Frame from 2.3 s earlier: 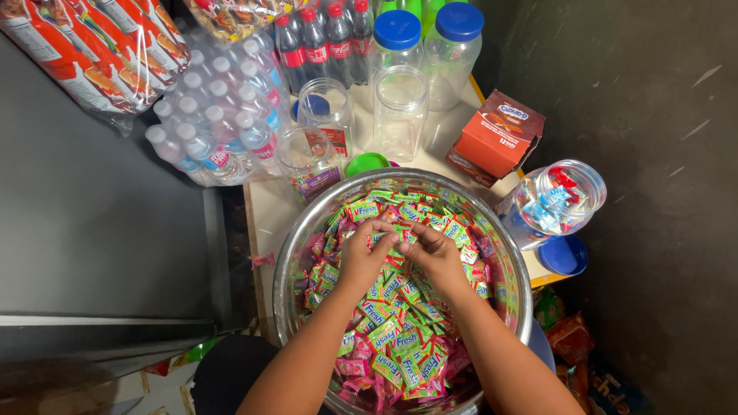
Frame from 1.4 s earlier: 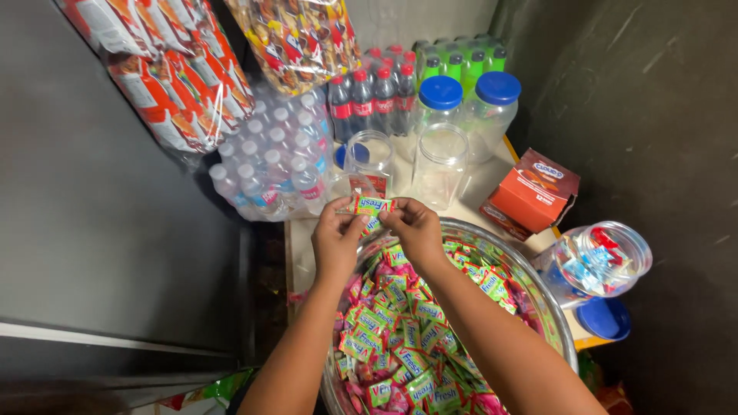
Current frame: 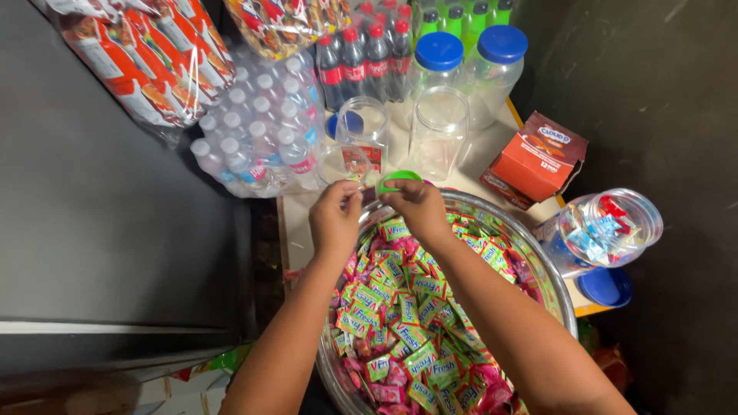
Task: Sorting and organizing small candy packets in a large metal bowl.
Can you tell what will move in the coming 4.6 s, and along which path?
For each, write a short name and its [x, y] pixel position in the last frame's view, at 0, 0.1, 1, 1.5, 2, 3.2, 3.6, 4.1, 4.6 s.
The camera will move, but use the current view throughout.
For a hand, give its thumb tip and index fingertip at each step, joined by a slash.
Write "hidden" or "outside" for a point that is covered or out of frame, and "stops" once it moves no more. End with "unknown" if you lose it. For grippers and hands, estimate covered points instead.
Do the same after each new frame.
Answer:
bunch of green V Fresh candy packets: hidden hidden [420, 253] [420, 252] [422, 261] [433, 255] [422, 238] [351, 174] hidden
left hand: [357, 194]/[355, 183] [382, 213]/[381, 203] [416, 258]/[412, 250] [416, 259]/[413, 248] [415, 255]/[412, 247] [439, 274]/[430, 249] [419, 249]/[410, 234] [352, 180]/[343, 171] [352, 182]/[348, 174]
right hand: [385, 196]/[384, 185] [406, 211]/[402, 202] [435, 274]/[434, 252] [442, 262]/[449, 264] [427, 285]/[429, 277] [445, 258]/[449, 259] [428, 246]/[435, 222] [368, 202]/[366, 170] [386, 207]/[383, 182]

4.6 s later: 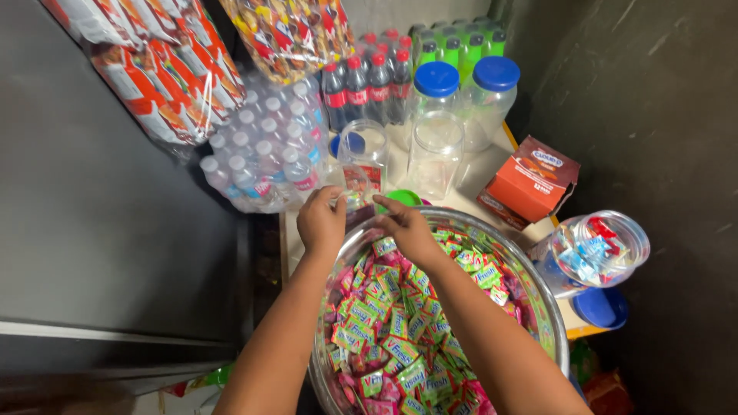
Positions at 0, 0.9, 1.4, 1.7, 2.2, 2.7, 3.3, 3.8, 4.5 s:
left hand: [344, 199]/[339, 191] [396, 261]/[402, 244] [401, 266]/[373, 235] [406, 273]/[377, 242] [404, 279]/[399, 251] [412, 264]/[419, 254] [416, 262]/[414, 249] [413, 262]/[410, 249] [425, 272]/[420, 260]
right hand: [378, 223]/[374, 199] [413, 285]/[405, 265] [451, 271]/[464, 249] [447, 270]/[471, 243] [428, 289]/[436, 248] [438, 271]/[445, 261] [425, 275]/[424, 268] [431, 272]/[433, 259] [430, 265]/[432, 255]

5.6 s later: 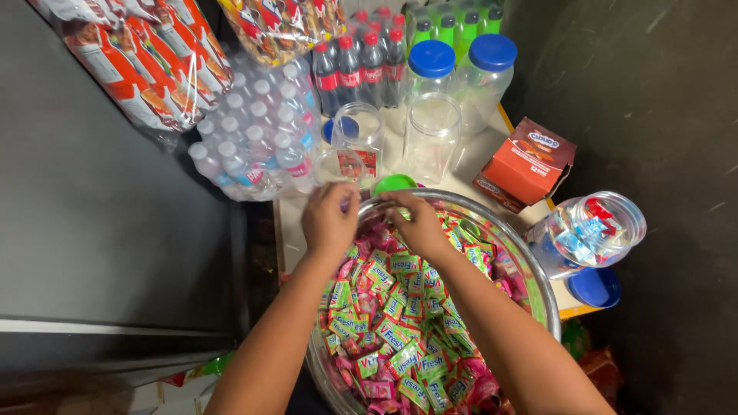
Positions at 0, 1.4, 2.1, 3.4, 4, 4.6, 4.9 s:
bunch of green V Fresh candy packets: hidden [393, 259] [410, 258] [335, 168] hidden hidden hidden
left hand: [355, 197]/[354, 190] [387, 247]/[382, 240] [402, 257]/[394, 237] [329, 171]/[328, 158] [386, 263]/[392, 252] [419, 247]/[417, 235] [427, 249]/[421, 243]
right hand: [387, 213]/[381, 190] [439, 261]/[437, 256] [429, 263]/[427, 254] [360, 177]/[356, 157] [411, 269]/[416, 247] [440, 258]/[447, 237] [435, 268]/[436, 261]

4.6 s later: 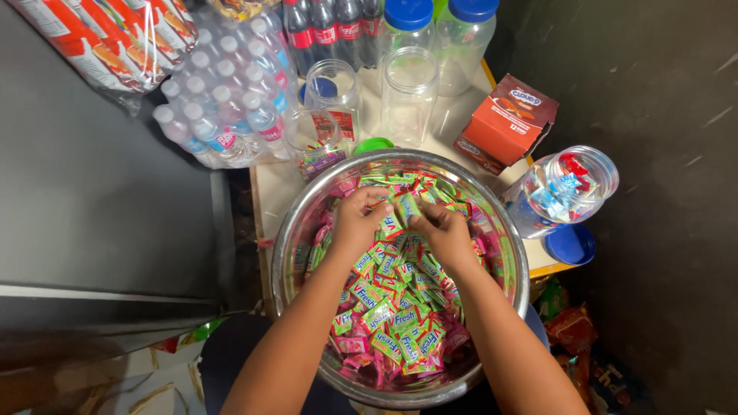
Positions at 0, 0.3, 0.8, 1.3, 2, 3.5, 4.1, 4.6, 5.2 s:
bunch of green V Fresh candy packets: [402, 212] [408, 218] [419, 211] [418, 208] [405, 194] hidden hidden hidden hidden
left hand: [390, 207]/[388, 195] [399, 209]/[392, 203] [386, 222]/[378, 204] [388, 223]/[390, 216] [390, 221]/[382, 214] [275, 145]/[275, 136] [392, 228]/[389, 206] [394, 235]/[389, 216] [404, 251]/[393, 223]
right hand: [414, 217]/[420, 194] [409, 227]/[411, 221] [424, 217]/[422, 210] [424, 217]/[432, 212] [412, 201]/[419, 205] [305, 146]/[313, 124] [415, 228]/[415, 219] [405, 243]/[417, 204] [409, 238]/[413, 224]

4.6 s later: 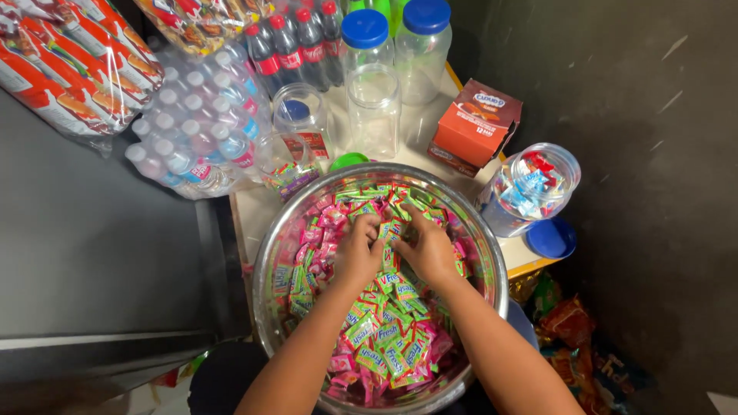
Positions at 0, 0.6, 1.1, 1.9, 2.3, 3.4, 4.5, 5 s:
bunch of green V Fresh candy packets: [389, 232] [390, 238] [382, 236] [393, 227] [395, 227] [373, 241] hidden hidden
left hand: [383, 240]/[377, 222] [394, 255]/[382, 228] [383, 245]/[378, 230] [376, 234]/[376, 222] [378, 233]/[376, 220] [359, 234]/[356, 224] [277, 139]/[268, 121] [290, 162]/[292, 153]
right hand: [393, 247]/[402, 208] [398, 242]/[402, 229] [401, 237]/[408, 239] [410, 222]/[410, 230] [412, 223]/[410, 227] [390, 238]/[394, 243] [295, 123]/[301, 114] [328, 149]/[323, 144]

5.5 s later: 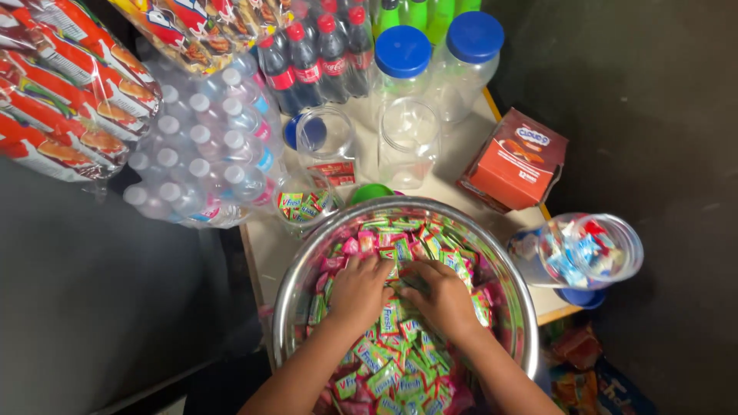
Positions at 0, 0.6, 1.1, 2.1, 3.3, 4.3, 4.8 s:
bunch of green V Fresh candy packets: hidden hidden [410, 298] [429, 283] [351, 240] hidden hidden
left hand: [392, 293]/[389, 262] [400, 320]/[382, 297] [384, 308]/[378, 301] [386, 289]/[383, 278] [341, 251]/[334, 244] [294, 201]/[293, 190] [380, 266]/[372, 237]
right hand: [408, 289]/[411, 265] [419, 302]/[422, 289] [426, 309]/[425, 289] [435, 290]/[434, 276] [359, 248]/[357, 245] [321, 199]/[320, 192] [406, 268]/[402, 261]

